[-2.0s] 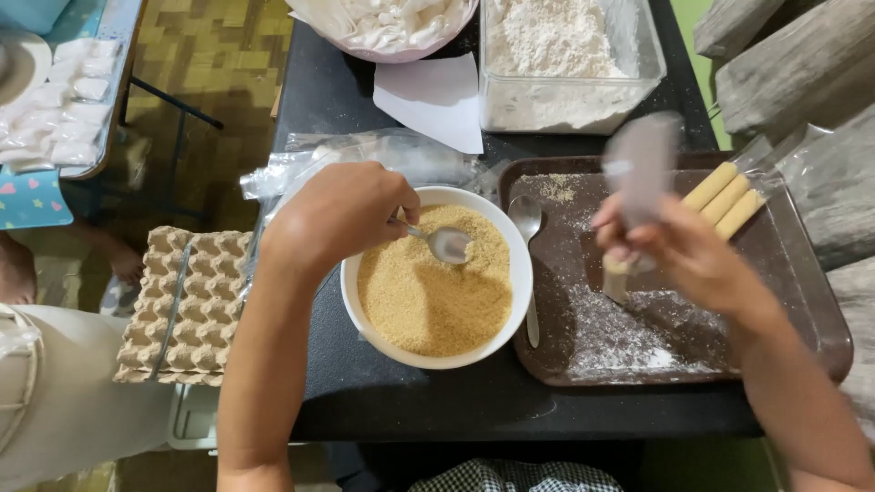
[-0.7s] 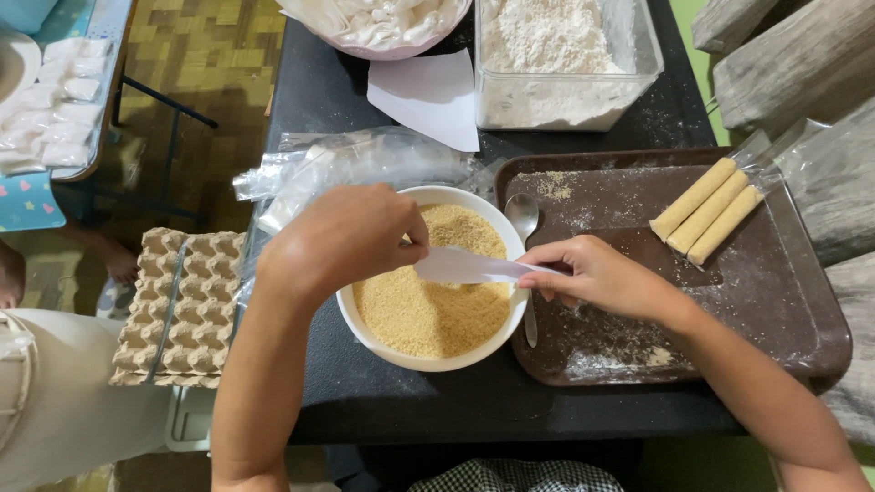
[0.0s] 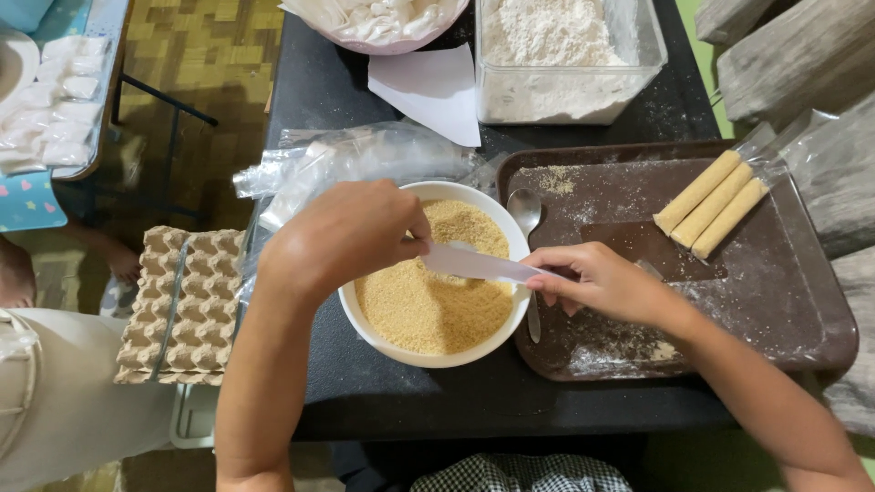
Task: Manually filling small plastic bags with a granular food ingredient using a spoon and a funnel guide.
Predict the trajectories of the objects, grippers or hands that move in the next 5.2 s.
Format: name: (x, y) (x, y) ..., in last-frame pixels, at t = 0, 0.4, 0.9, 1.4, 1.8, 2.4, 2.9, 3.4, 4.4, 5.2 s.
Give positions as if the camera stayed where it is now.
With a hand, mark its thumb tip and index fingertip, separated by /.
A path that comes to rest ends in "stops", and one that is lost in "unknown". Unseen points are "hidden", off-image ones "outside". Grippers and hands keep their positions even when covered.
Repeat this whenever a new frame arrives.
large metal spoon: (440, 273) (447, 276) (452, 262) (423, 236) (425, 238) (441, 257) (429, 252) (428, 263) (449, 263) (431, 257)
white paper funnel: (481, 265) (484, 268) (481, 250) (501, 215) (497, 220) (492, 226) (487, 235) (484, 240) (486, 241) (491, 216)
slim plastic bag of yellow granules: (643, 271) (642, 272) (576, 298) (589, 289) (590, 291) (592, 299) (594, 304) (594, 304) (594, 304) (594, 295)
left hand: (418, 251)/(404, 267) (403, 247)/(387, 267) (424, 235)/(383, 260) (379, 228)/(349, 247) (383, 235)/(368, 253) (409, 258)/(414, 253) (392, 249)/(393, 252) (390, 258)/(389, 262) (400, 247)/(411, 242) (402, 250)/(407, 253)
right hand: (528, 284)/(516, 284) (533, 291)/(513, 271) (543, 273)/(520, 260) (558, 256)/(538, 234) (557, 261)/(539, 239) (550, 271)/(545, 244) (548, 276)/(563, 265) (547, 281)/(560, 268) (552, 277)/(557, 272) (552, 264)/(564, 249)

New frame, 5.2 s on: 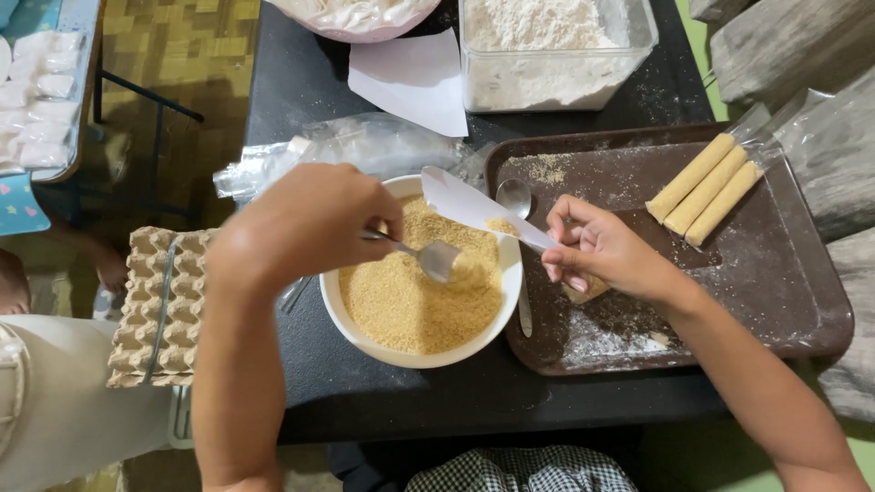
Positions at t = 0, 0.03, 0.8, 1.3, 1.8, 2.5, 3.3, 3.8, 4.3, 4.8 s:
large metal spoon: (416, 254) (415, 254) (432, 265) (423, 255) (415, 275) (415, 273) (413, 269) (411, 267) (410, 264) (390, 244)
white paper funnel: (479, 209) (479, 209) (472, 265) (469, 244) (476, 233) (508, 225) (554, 192) (797, 70) (866, 78) (627, 128)
slim plastic bag of yellow granules: (585, 288) (586, 288) (639, 253) (608, 271) (578, 288) (576, 286) (585, 274) (661, 230) (669, 224) (672, 276)
left hand: (386, 249)/(391, 251) (385, 250)/(388, 253) (389, 246)/(392, 259) (376, 249)/(396, 240) (374, 270)/(389, 265) (377, 266)/(394, 265) (376, 265)/(390, 262) (366, 261)/(383, 258) (367, 258)/(384, 255) (360, 240)/(363, 244)
right hand: (542, 257)/(554, 241) (543, 258)/(554, 243) (539, 294)/(552, 278) (542, 286)/(551, 273) (542, 272)/(555, 262) (553, 273)/(569, 261) (567, 265)/(536, 214) (723, 188)/(691, 189) (784, 171)/(755, 161) (650, 229)/(664, 219)

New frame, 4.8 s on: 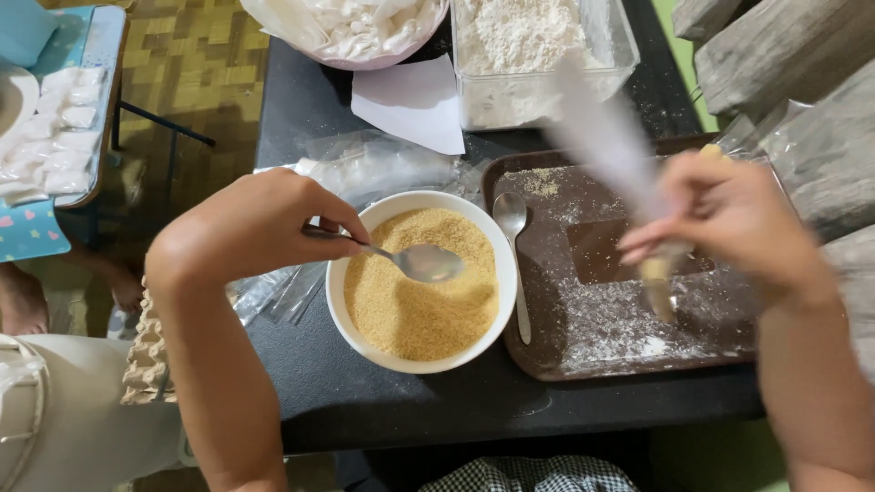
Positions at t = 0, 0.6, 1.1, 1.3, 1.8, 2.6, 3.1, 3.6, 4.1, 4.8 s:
large metal spoon: (391, 256) (413, 265) (416, 275) (406, 270) (406, 285) (415, 281) (420, 284) (406, 270) (405, 290) (407, 287)
white paper funnel: (608, 144) (482, 223) (484, 226) (486, 224) (471, 260) (472, 281) (471, 278) (473, 266) (480, 241) (494, 221)
slim plastic bag of yellow granules: (658, 280) (592, 304) (589, 307) (588, 308) (585, 316) (587, 320) (588, 319) (587, 318) (585, 311) (585, 304)
left hand: (362, 253)/(365, 257) (394, 272)/(401, 265) (398, 277)/(403, 276) (380, 267)/(385, 265) (370, 278)/(384, 279) (383, 269)/(397, 276) (378, 269)/(392, 269) (361, 262)/(378, 257) (363, 286)/(377, 278) (368, 283)/(386, 276)
right hand: (635, 237)/(648, 226) (530, 285)/(548, 275) (526, 289)/(544, 277) (526, 290)/(544, 277) (526, 309)/(542, 294) (526, 316)/(544, 300) (529, 313)/(531, 296) (528, 306)/(515, 290) (533, 294)/(510, 290) (538, 302)/(520, 267)

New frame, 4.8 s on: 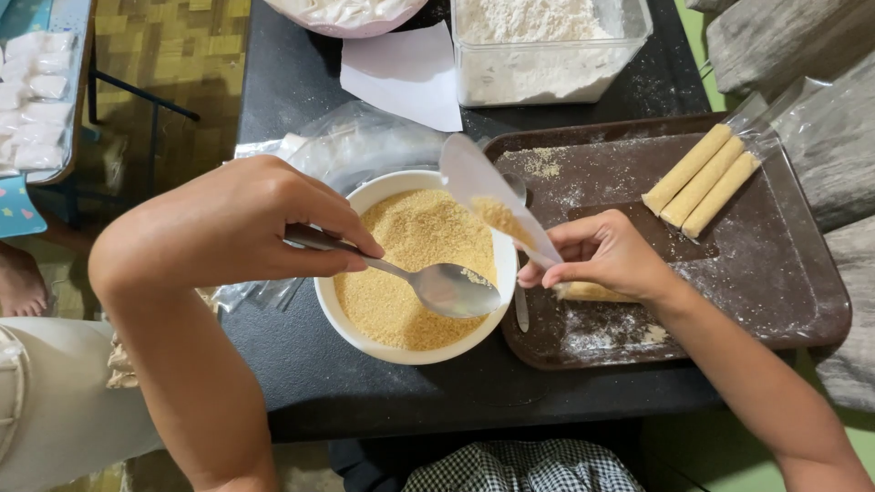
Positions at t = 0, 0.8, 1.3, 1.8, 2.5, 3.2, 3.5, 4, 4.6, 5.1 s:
large metal spoon: (402, 273) (402, 273) (373, 224) (373, 227) (379, 228) (381, 225) (383, 227) (383, 225) (383, 227) (378, 231)
white paper funnel: (495, 202) (528, 182) (668, 111) (773, 108) (827, 83) (859, 68) (872, 84) outside (715, 225) (709, 211)
slim plastic bag of yellow granules: (589, 291) (588, 285) (622, 267) (637, 234) (702, 217) (744, 206) (743, 207) (745, 203) (745, 203) (748, 185)
left hand: (359, 269)/(379, 261) (361, 270)/(375, 262) (339, 224)/(337, 232) (343, 226)/(341, 233) (345, 232)/(344, 231) (351, 228)/(349, 228) (355, 229)/(353, 231) (350, 226)/(351, 231) (353, 229)/(352, 234) (353, 234)/(346, 237)
right hand: (539, 289)/(521, 251) (551, 275)/(535, 238) (627, 207)/(611, 189) (749, 175)/(737, 159) unknown

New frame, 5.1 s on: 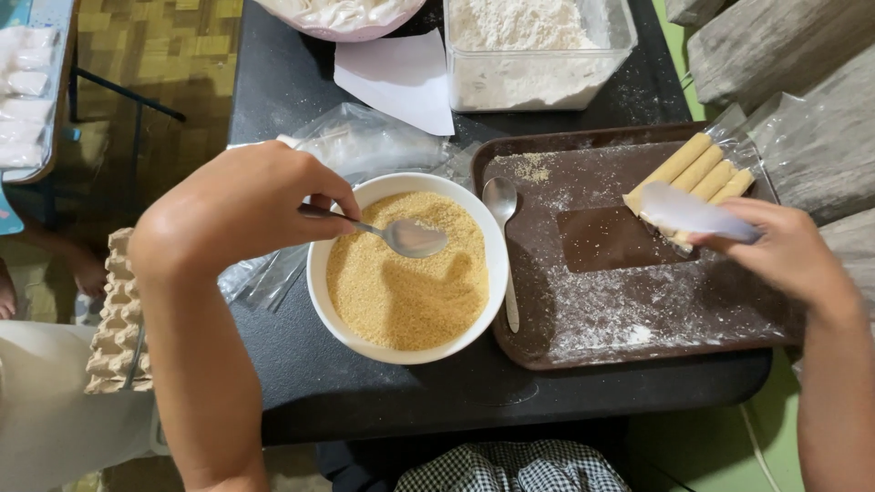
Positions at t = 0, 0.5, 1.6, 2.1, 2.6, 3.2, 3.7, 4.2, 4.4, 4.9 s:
large metal spoon: (377, 231) (351, 225) (375, 245) stops
white paper funnel: (694, 215) (464, 263) (439, 288) (498, 178) (578, 141) (616, 117) (653, 92) (691, 133) (650, 179) (630, 220)
slim plastic bag of yellow granules: (731, 190) (714, 205) stops
empty clear plastic bag: hidden hidden (309, 128) (318, 100) (515, 171) (556, 202) (553, 241) (586, 265) (589, 276) (595, 291)
left hand: (353, 233)/(345, 237) (319, 224)/(322, 236) (305, 123)/(292, 123) (305, 100)/(300, 112) (482, 179)/(470, 192) (524, 286)/(523, 290) (574, 354)/(562, 361) (574, 245)/(585, 189) (585, 269)/(580, 244) (584, 278)/(593, 251)
right hand: (710, 246)/(703, 223) (530, 255)/(501, 244) (489, 275)/(468, 263) (519, 226)/(512, 215) (549, 202)/(517, 205) (604, 176)/(553, 151) (571, 188)/(567, 169) (608, 231)/(595, 217) (595, 249)/(584, 230) (600, 271)/(580, 246)

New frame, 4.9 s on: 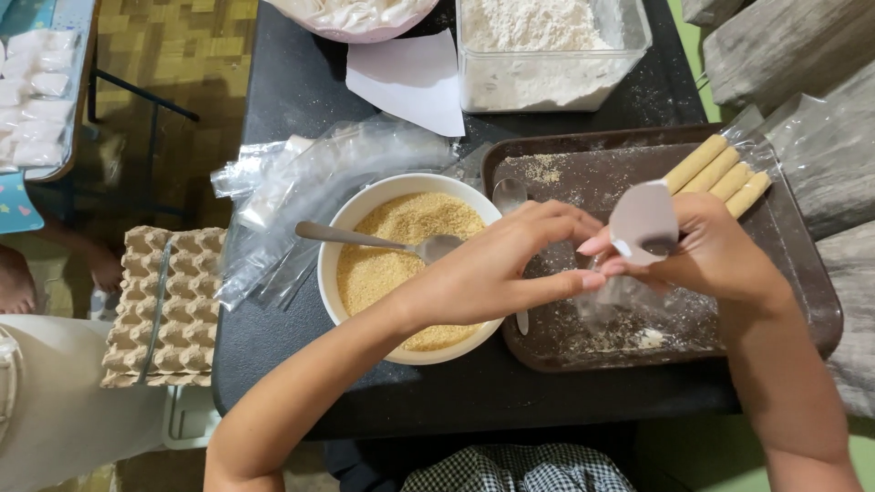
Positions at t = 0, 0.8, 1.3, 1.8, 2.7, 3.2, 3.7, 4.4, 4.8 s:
white paper funnel: (644, 223) (644, 168) (594, 233) (573, 204) (439, 99) (447, 134) (476, 180) (493, 195) (484, 187)
empty clear plastic bag: (608, 294) (589, 273) (536, 304) (544, 313) (564, 276) stops
left hand: (598, 280)/(606, 254) (574, 259)/(540, 264) (555, 254)/(544, 249) (561, 244)/(581, 221) (523, 168)/(522, 146) (527, 185)/(529, 163) (555, 216)/(555, 196) (547, 232)/(562, 203) (555, 230)/(559, 206)
right hand: (613, 274)/(592, 249) (632, 247)/(616, 197) (559, 281)/(571, 263) (554, 275)/(548, 256) (594, 219)/(583, 199) (593, 219)/(580, 196) (587, 231)/(567, 195) (597, 223)/(570, 200) (577, 239)/(562, 200)

